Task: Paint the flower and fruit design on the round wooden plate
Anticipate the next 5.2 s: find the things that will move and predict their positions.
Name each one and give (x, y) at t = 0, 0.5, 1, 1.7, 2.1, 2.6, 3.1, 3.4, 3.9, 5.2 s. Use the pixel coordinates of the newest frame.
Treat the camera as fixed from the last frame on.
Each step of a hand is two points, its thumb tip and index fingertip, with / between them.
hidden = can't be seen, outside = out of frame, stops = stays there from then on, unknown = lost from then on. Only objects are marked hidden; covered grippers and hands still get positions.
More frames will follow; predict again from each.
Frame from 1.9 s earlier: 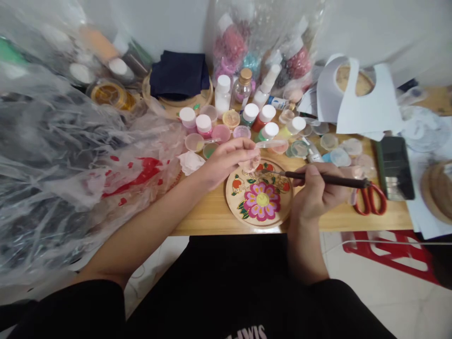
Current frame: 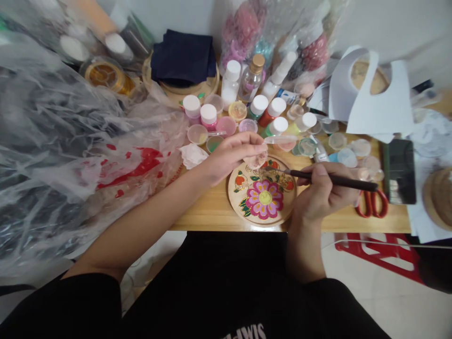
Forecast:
dark-handled palette knife: (328, 179) (329, 179) (329, 179) (331, 181) (333, 182) (323, 177) (355, 187) (377, 187) (320, 161) (332, 183)
right hand: (315, 167)/(304, 173) (316, 167)/(304, 174) (317, 167)/(304, 174) (320, 170)/(307, 175) (322, 171)/(309, 176) (307, 166)/(296, 174) (327, 168)/(313, 177) (353, 168)/(338, 173) (312, 146)/(302, 159) (322, 168)/(314, 179)

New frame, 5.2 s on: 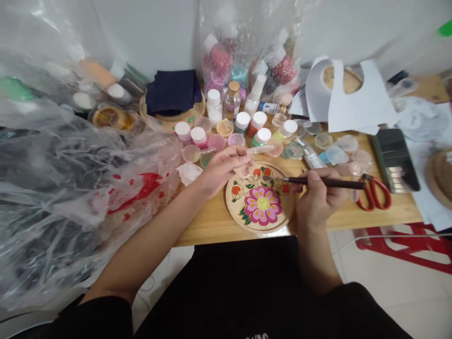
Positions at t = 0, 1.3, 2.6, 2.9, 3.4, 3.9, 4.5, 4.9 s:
dark-handled palette knife: (321, 182) (329, 180) (318, 180) (328, 178) (311, 191) (317, 209) (324, 187) (318, 186)
right hand: (308, 169)/(304, 180) (321, 171)/(318, 179) (308, 169)/(304, 178) (320, 166)/(318, 178) (287, 186)/(285, 178) (291, 202)/(284, 196) (315, 172)/(304, 181) (309, 174)/(299, 181)

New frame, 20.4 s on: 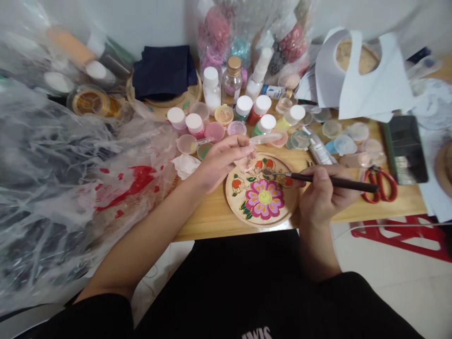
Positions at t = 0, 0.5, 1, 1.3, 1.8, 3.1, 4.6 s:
dark-handled palette knife: (328, 181) (330, 181) (327, 180) (329, 180) (329, 181) (338, 167) (316, 149)
right hand: (319, 167)/(304, 176) (320, 168)/(306, 176) (318, 167)/(305, 176) (319, 167)/(304, 176) (319, 168)/(305, 176) (349, 148)/(325, 164) (307, 136)/(298, 153)

